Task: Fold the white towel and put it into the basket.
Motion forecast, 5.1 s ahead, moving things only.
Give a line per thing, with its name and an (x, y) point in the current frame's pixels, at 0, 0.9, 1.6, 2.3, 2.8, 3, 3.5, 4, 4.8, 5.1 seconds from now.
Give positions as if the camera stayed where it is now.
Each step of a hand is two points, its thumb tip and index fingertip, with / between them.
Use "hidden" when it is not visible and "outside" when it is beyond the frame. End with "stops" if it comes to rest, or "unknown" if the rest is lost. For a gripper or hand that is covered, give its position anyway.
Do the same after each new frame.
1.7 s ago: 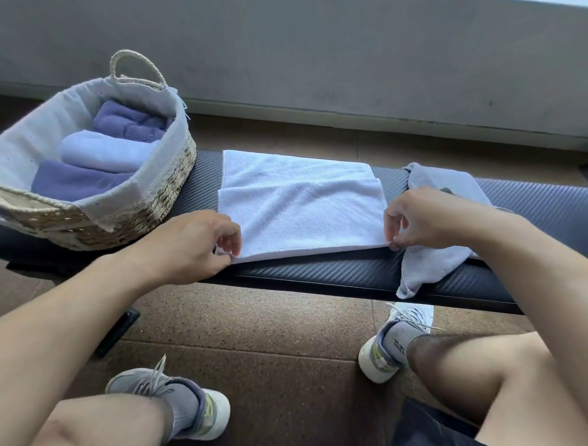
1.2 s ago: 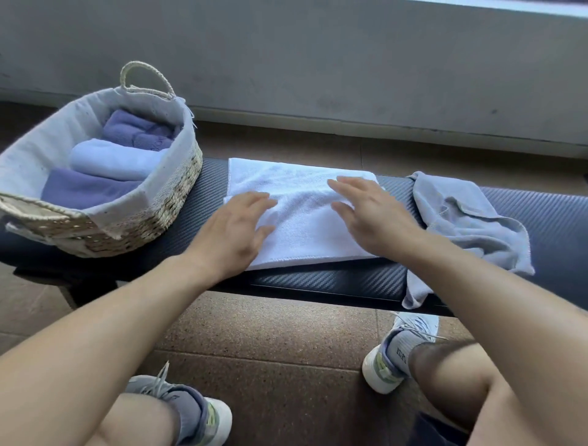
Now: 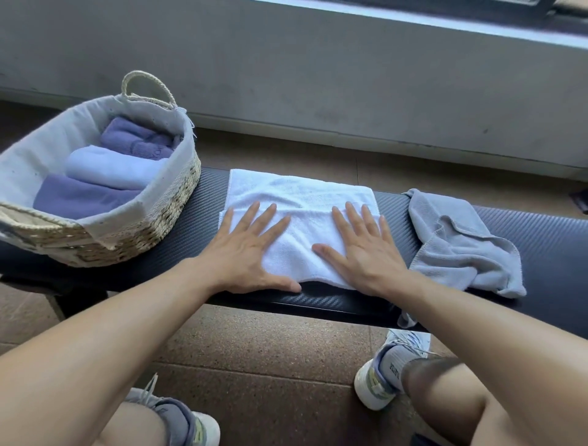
white towel: (303, 230) (306, 248) (307, 237) (299, 262) (299, 267) stops
left hand: (299, 286)/(289, 213) (323, 279)/(318, 230) (325, 267)/(319, 224) (239, 188)/(238, 191) (204, 241)/(206, 219) (206, 268)/(206, 246) (222, 257)/(202, 248) (209, 261)/(203, 251) (208, 275)/(195, 264) (206, 284)/(193, 271)
right hand: (317, 243)/(336, 206) (351, 195)/(358, 200) (341, 156)/(350, 158) (356, 267)/(358, 253) (375, 295)/(383, 279) (378, 305)/(387, 287) (375, 301)/(381, 297) (387, 322)/(391, 310) (386, 316)/(395, 310) (387, 334)/(389, 321)

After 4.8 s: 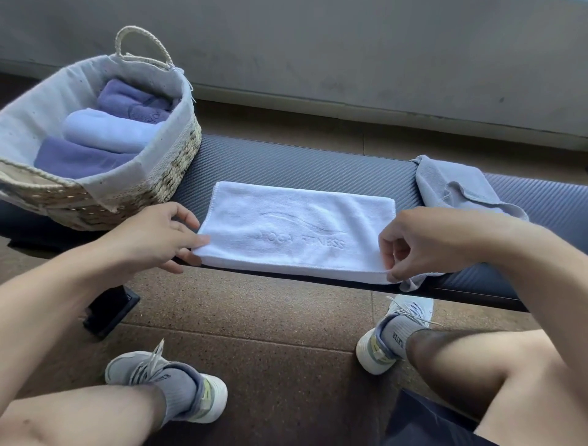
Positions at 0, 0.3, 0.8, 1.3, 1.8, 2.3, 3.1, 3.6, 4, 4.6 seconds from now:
white towel: (300, 232) (300, 232) (303, 234) (301, 220) stops
left hand: (210, 239)/(197, 229) (208, 247)/(196, 235) (288, 230)/(278, 190) (298, 237)/(278, 184) (341, 235)/(330, 184) (371, 233)/(366, 190) (374, 232)/(357, 183) (292, 215)/(268, 175) (275, 219)/(253, 176) (279, 200)/(274, 167)
right hand: (388, 278)/(398, 273) (389, 297)/(392, 284) (365, 206)/(380, 189) (373, 184)/(386, 178) (374, 240)/(401, 239) (384, 237)/(415, 244) (378, 182)/(364, 159) (319, 206)/(329, 173) (333, 203)/(341, 171) (288, 196)/(290, 163)

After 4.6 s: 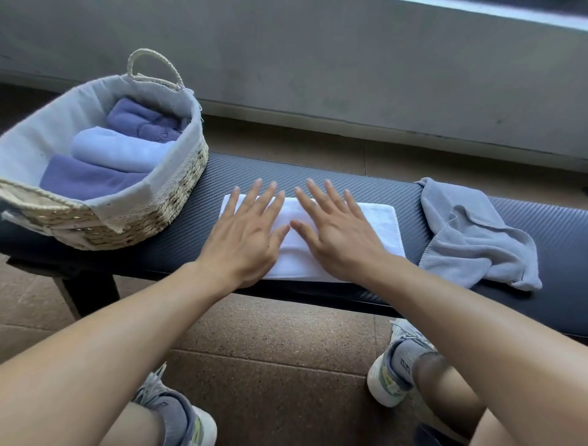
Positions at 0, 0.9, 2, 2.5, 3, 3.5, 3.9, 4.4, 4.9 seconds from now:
white towel: (303, 239) (303, 239) (314, 237) (313, 238) (353, 232) (315, 236) (294, 232) (305, 234) (300, 233)
left hand: (287, 222)/(281, 188) (289, 234)/(283, 196) (338, 241)/(326, 197) (350, 253)/(338, 206) (355, 258)/(347, 215) (272, 184)/(276, 207) (262, 176)/(267, 208) (275, 211)/(267, 205) (253, 207)/(265, 204)
right hand: (295, 218)/(298, 184) (349, 220)/(355, 194) (366, 215)/(364, 219) (376, 211)/(379, 213) (400, 194)/(404, 186) (309, 206)/(308, 182) (266, 221)/(270, 198) (329, 191)/(317, 183) (310, 244)/(316, 204)

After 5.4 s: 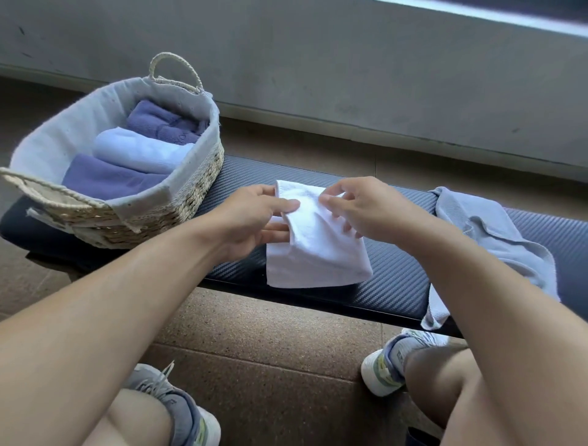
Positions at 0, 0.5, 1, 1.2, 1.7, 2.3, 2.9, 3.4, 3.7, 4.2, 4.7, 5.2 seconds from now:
white towel: (318, 239) (351, 239) (372, 238) (372, 236) (357, 241) (304, 239) (305, 241) (307, 242) (307, 242) (307, 242) (327, 241) (331, 237)
left hand: (299, 205)/(296, 197) (317, 204)/(329, 196) (360, 252)/(355, 213) (364, 245)/(359, 206) (321, 197)/(325, 188) (275, 194)/(284, 215) (276, 203)/(276, 211) (304, 227)/(296, 195) (311, 270)/(287, 202) (312, 271)/(289, 201) (317, 243)/(309, 201) (320, 251)/(327, 219)
right hand: (318, 196)/(323, 206) (390, 209)/(378, 203) (436, 211)/(419, 207) (434, 206)/(418, 202) (377, 196)/(368, 185) (269, 239)/(276, 222) (296, 231)/(313, 196) (295, 245)/(308, 200) (309, 229)/(321, 193) (323, 213)/(343, 175) (330, 236)/(339, 232) (324, 226)/(336, 204)

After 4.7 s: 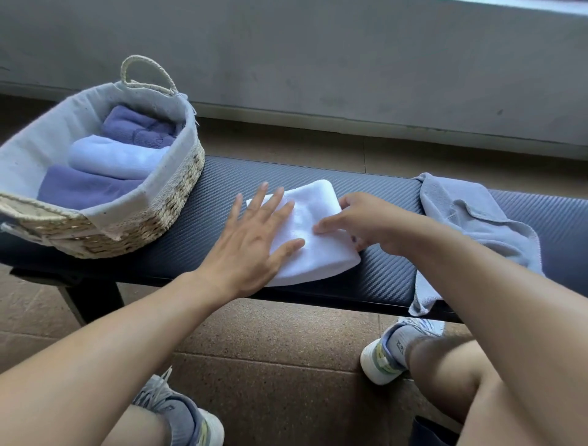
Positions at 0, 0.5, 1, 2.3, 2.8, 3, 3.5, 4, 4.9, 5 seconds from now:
white towel: (308, 235) (310, 231) (286, 232) (296, 217) (287, 204) (257, 181) (130, 107) (96, 172) (76, 168) (76, 168)
left hand: (299, 238)/(291, 197) (305, 246)/(310, 213) (287, 200)/(262, 177) (283, 238)/(273, 230) (291, 259)/(276, 218) (278, 234)/(255, 209) outside (39, 160)/(59, 165) (173, 152)/(183, 130) (219, 166)/(228, 135)
right hand: (314, 230)/(323, 225) (306, 220)/(317, 197) (290, 232)/(276, 205) (326, 227)/(318, 205) (310, 146)/(297, 167) (275, 165)/(258, 187) (126, 83)/(122, 101) (62, 155)/(98, 152) (280, 139)/(274, 135) (334, 162)/(326, 155)

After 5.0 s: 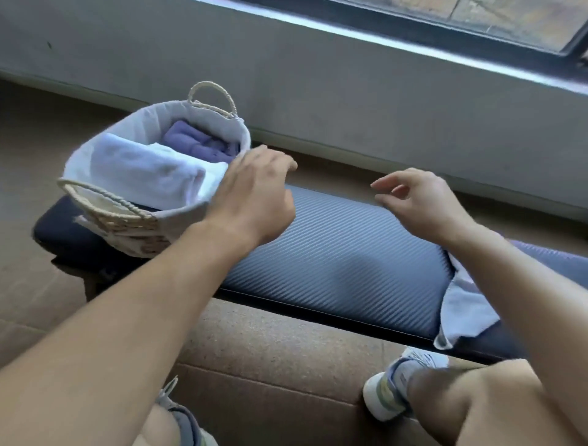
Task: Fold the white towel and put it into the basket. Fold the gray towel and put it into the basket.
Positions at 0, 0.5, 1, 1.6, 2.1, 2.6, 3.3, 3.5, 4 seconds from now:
gray towel: (467, 305) (485, 289) (398, 280) (380, 283) (393, 270) (389, 274) (366, 286) (350, 303) (340, 315)
left hand: (283, 188)/(293, 163) (383, 256)/(388, 234) (337, 243)/(360, 209) (330, 255)/(337, 223) (346, 232)/(336, 230) (359, 234)/(354, 256) (353, 291)/(338, 292) (312, 229)/(298, 222) (317, 246)/(302, 224)
right hand: (379, 197)/(372, 191) (451, 266)/(471, 255) (375, 286)/(346, 266) (387, 262)/(385, 256) (399, 210)/(398, 209) (380, 227)/(382, 226) (354, 281)/(351, 270) (351, 322)/(340, 312) (352, 319)/(351, 317)

